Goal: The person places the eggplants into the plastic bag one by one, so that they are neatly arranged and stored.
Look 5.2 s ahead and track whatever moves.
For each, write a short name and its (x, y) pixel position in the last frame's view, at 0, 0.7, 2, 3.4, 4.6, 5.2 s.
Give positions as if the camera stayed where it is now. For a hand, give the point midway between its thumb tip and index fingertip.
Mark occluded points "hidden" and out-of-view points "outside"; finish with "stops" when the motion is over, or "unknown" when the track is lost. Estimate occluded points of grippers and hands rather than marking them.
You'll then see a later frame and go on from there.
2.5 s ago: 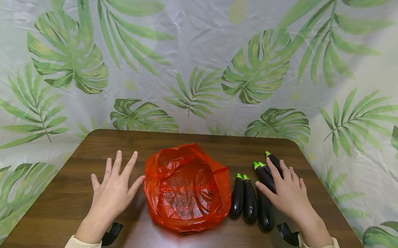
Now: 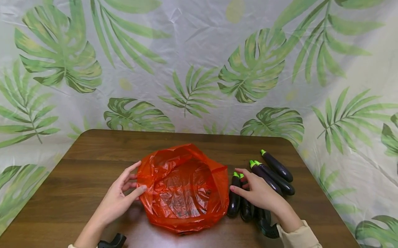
red plastic bag: (183, 189) (182, 188) (173, 189) stops
dark purple eggplant: (234, 196) (234, 196) (234, 196) (230, 195) (230, 193) (236, 183)
left hand: (148, 172) (147, 173) (135, 173) (139, 173) stops
right hand: (234, 178) (233, 179) (230, 180) (228, 181) (227, 179) (234, 169)

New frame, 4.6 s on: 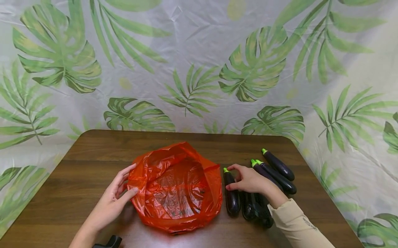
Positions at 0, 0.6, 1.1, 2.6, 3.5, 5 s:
dark purple eggplant: (231, 193) (238, 183) (241, 171) (197, 162) (172, 179) (167, 196)
right hand: (229, 178) (236, 168) (242, 156) (198, 144) (172, 162) (167, 180)

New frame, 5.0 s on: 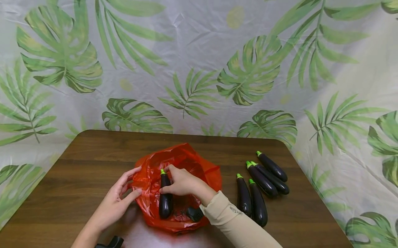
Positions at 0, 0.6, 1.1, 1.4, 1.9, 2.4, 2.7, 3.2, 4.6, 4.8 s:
right hand: (166, 180) (164, 183) (163, 184) (163, 185) (164, 182) (164, 177) (166, 172) (176, 163) (230, 156) (234, 158)

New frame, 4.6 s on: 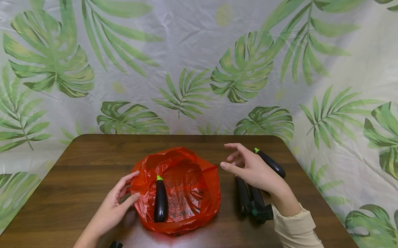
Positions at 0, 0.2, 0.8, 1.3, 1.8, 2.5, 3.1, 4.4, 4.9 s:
dark purple eggplant: (243, 196) (243, 196) (243, 196) (243, 196) (243, 196) (243, 196) (242, 194) (237, 195) (234, 195)
right hand: (225, 155) (229, 157) (237, 162) (241, 168) (242, 173) (241, 175) (241, 179) (236, 182) (233, 182)

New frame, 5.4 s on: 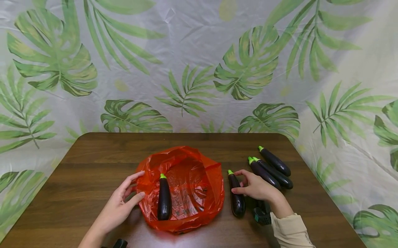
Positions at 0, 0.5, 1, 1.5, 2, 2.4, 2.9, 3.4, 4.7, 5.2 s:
dark purple eggplant: (236, 194) (237, 193) (240, 186) (243, 177) (244, 172) (243, 167) (238, 162) (229, 159) (187, 170) (177, 177)
right hand: (235, 182) (236, 180) (241, 172) (245, 165) (246, 159) (245, 154) (241, 149) (231, 146) (187, 156) (177, 162)

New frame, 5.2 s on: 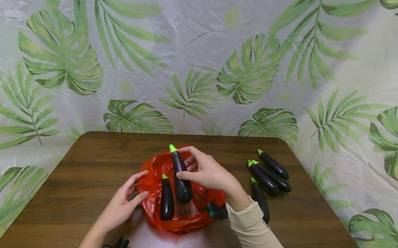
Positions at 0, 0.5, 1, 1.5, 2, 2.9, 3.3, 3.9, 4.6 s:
dark purple eggplant: (180, 176) (178, 180) (180, 183) (180, 188) (179, 192) (179, 197) stops
right hand: (181, 162) (178, 168) (180, 171) (180, 177) (179, 181) (178, 185) (178, 185) (179, 183) (177, 177)

